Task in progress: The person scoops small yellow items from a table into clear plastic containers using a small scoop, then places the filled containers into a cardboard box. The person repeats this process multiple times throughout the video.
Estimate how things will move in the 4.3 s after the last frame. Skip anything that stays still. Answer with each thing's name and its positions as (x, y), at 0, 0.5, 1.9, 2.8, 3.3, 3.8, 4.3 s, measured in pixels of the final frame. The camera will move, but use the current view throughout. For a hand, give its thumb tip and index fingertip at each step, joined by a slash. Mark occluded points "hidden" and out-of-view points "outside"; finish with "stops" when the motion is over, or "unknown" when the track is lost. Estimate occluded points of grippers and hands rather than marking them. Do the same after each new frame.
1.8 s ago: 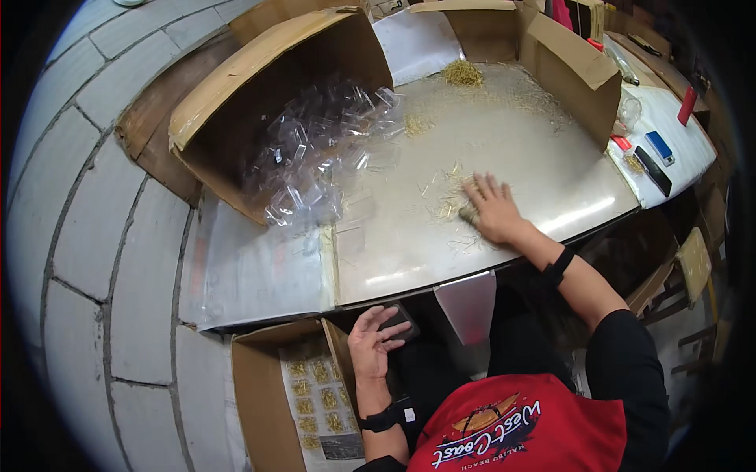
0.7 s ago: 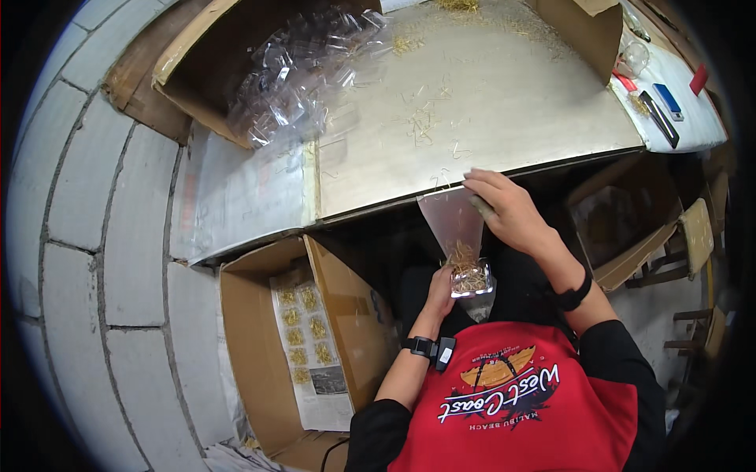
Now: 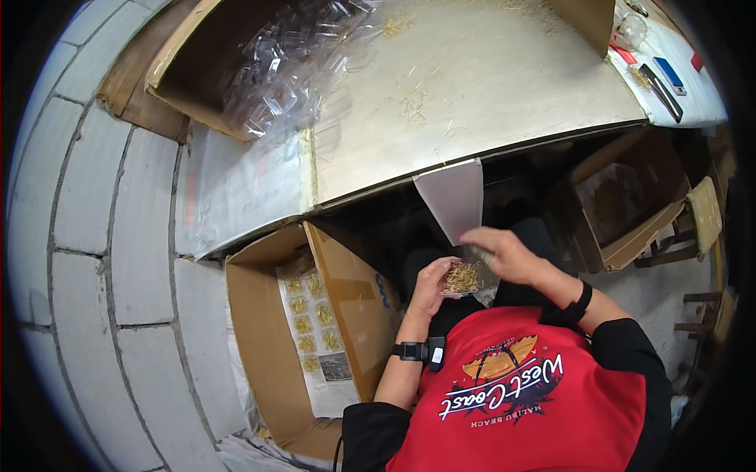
clear plastic container: (461, 277) (453, 259) (456, 251) (458, 253) (458, 256) (437, 275) (473, 254)
bunch of small gold pins: (461, 277) (453, 259) (455, 252) (458, 253) (457, 256) (436, 277) (473, 254)
left hand: (447, 264)/(458, 258) (436, 242)/(444, 239) (439, 239)/(449, 233) (447, 240)/(451, 233) (437, 240)/(451, 237) (424, 256)/(437, 258) (452, 231)/(467, 230)
right hand: (479, 255)/(465, 242) (468, 238)/(465, 234) (478, 218)/(472, 223) (478, 243)/(480, 237) (469, 260)/(464, 233) (443, 133)/(441, 107) (476, 215)/(459, 194)

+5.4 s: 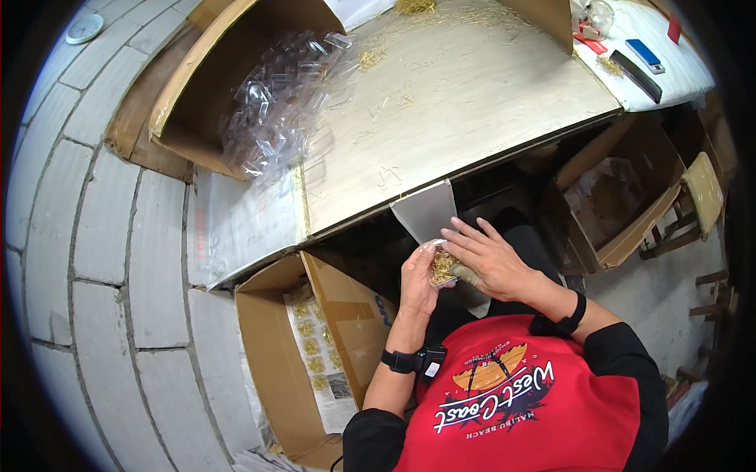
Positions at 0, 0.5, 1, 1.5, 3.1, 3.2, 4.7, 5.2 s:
clear plastic container: (443, 265) (449, 258) (451, 260) (461, 265) (447, 268) (447, 267) (340, 400) (350, 398)
bunch of small gold pins: (442, 267) (449, 258) (451, 260) (461, 265) (447, 272) (446, 270) (340, 400) (350, 398)
left hand: (427, 245)/(443, 242) (430, 244)/(441, 236) (431, 249)/(440, 240) (440, 252)/(451, 243) (428, 246)/(440, 238) (428, 245)/(440, 238) (333, 411)/(334, 408) (357, 412)/(361, 414)
right hand: (459, 272)/(447, 243) (470, 259)/(465, 213) (480, 251)/(475, 243) (477, 257)/(473, 246) (459, 283)/(444, 250) (458, 283)/(443, 250) (425, 251)/(416, 244) (433, 257)/(422, 248)

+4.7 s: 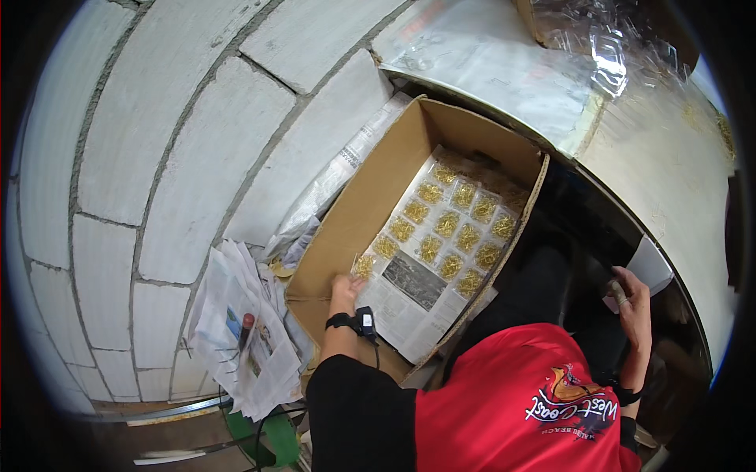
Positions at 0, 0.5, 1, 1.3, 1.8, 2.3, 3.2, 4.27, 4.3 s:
clear plastic container: hidden hidden hidden hidden (652, 106) (672, 171) (568, 299) (584, 311) (585, 310)
bunch of small gold pins: hidden hidden hidden hidden (719, 180) (727, 222) (701, 203) (606, 313) (605, 314)
left hand: (350, 273)/(351, 270) (364, 291)/(364, 295) (354, 227)/(355, 228) (448, 116)/(447, 116) (651, 117)/(658, 100) (679, 190)/(675, 163) (583, 264)/(579, 281) (589, 277)/(594, 295) (591, 277)/(596, 295)
right hand: (614, 286)/(612, 271) (610, 294)/(610, 278) (702, 237)/(708, 223) unknown

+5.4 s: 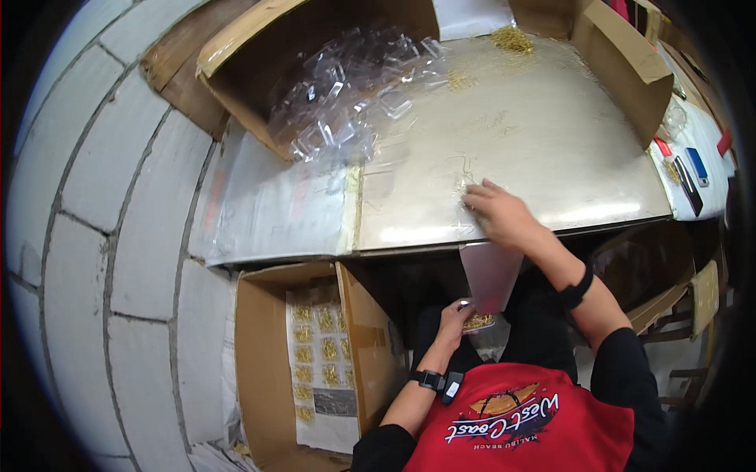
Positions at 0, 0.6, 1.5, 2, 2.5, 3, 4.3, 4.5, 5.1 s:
clear plastic container: (477, 320) (485, 317) (502, 323) (502, 323) (497, 324) (487, 326) (502, 312) (492, 315) (456, 302)
bunch of small gold pins: (477, 321) (485, 318) (500, 323) (494, 321) (491, 324) (481, 324) (498, 311) (488, 315) (453, 297)
left hand: (473, 305)/(477, 302) (470, 288)/(485, 289) (497, 328)/(500, 303) (483, 301)/(496, 296) (486, 301)/(496, 296) (473, 296)/(483, 291) (487, 306)/(493, 290) (478, 299)/(489, 289) (427, 275)/(454, 273)
right hand: (482, 214)/(467, 194) (492, 289)/(486, 266) (518, 307)/(511, 293) (515, 323)/(511, 300) (510, 318)/(501, 299) (490, 339)/(492, 304) (524, 300)/(525, 286) (502, 332)/(503, 299) (478, 327)/(475, 288)

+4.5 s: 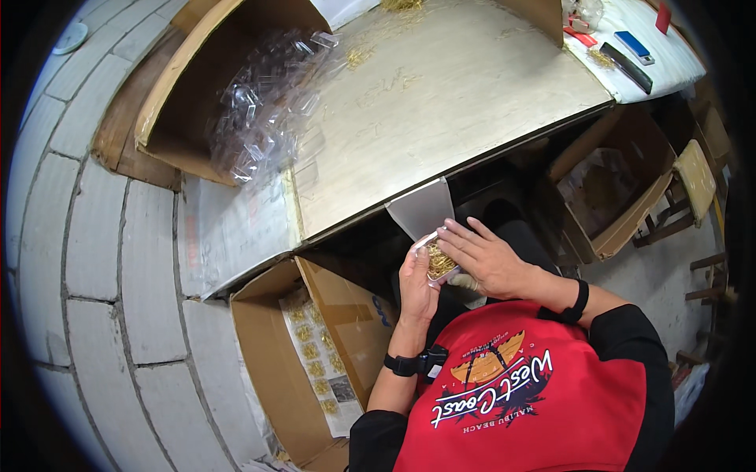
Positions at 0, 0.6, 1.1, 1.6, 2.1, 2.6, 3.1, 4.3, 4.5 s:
clear plastic container: (439, 260) (386, 257) (254, 381) (342, 428) hidden hidden hidden hidden (335, 424)
clear plastic container: hidden hidden hidden hidden hidden (302, 170) (304, 160) (354, 202) (380, 252)
bunch of small gold pins: (439, 261) (388, 256) (262, 379) (353, 427) hidden hidden hidden hidden hidden
bunch of small gold pins: hidden hidden hidden hidden hidden hidden (380, 79) (393, 143) (417, 146)
left hand: (422, 249)/(433, 236) (359, 241)/(387, 231) (266, 377)/(268, 368) (347, 434)/(349, 430) (332, 430)/(328, 429) (271, 238)/(273, 230) (310, 167)/(306, 158) (352, 184)/(351, 183) (367, 253)/(368, 247)
right hand: (459, 274)/(442, 241) (420, 274)/(398, 238) (440, 206)/(422, 181) (420, 220)/(395, 207) (423, 223)/(400, 216) (429, 34)/(436, 28) (383, 90)/(380, 70) (392, 157)/(386, 135) (409, 124)/(402, 112)

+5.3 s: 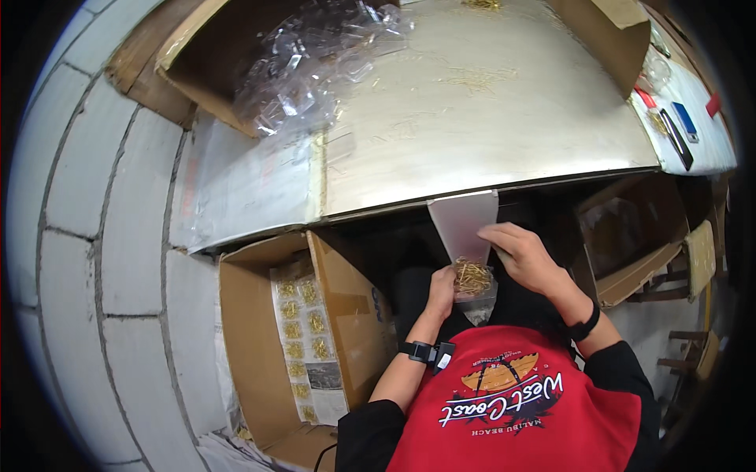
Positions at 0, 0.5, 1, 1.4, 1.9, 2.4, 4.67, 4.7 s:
clear plastic container: (472, 278) (459, 294) (452, 292) (454, 281) (444, 285) (455, 289) (443, 290) (444, 290)
bunch of small gold pins: (472, 276) (457, 291) (450, 292) (448, 277) (438, 287) (454, 290) (443, 290) (443, 292)
left hand: (454, 265)/(468, 266) (450, 277)/(462, 281) (436, 263)/(449, 264) (433, 255)/(455, 249) (421, 252)/(448, 251) (445, 263)/(456, 258) (430, 275)/(444, 274) (430, 275)/(444, 274)
right hand: (503, 249)/(485, 232) (472, 307)/(454, 299) (462, 285)/(455, 262) (462, 283)/(452, 261) (457, 298)/(446, 278) (465, 276)/(460, 252) (429, 157)/(414, 134) (436, 156)/(421, 134)

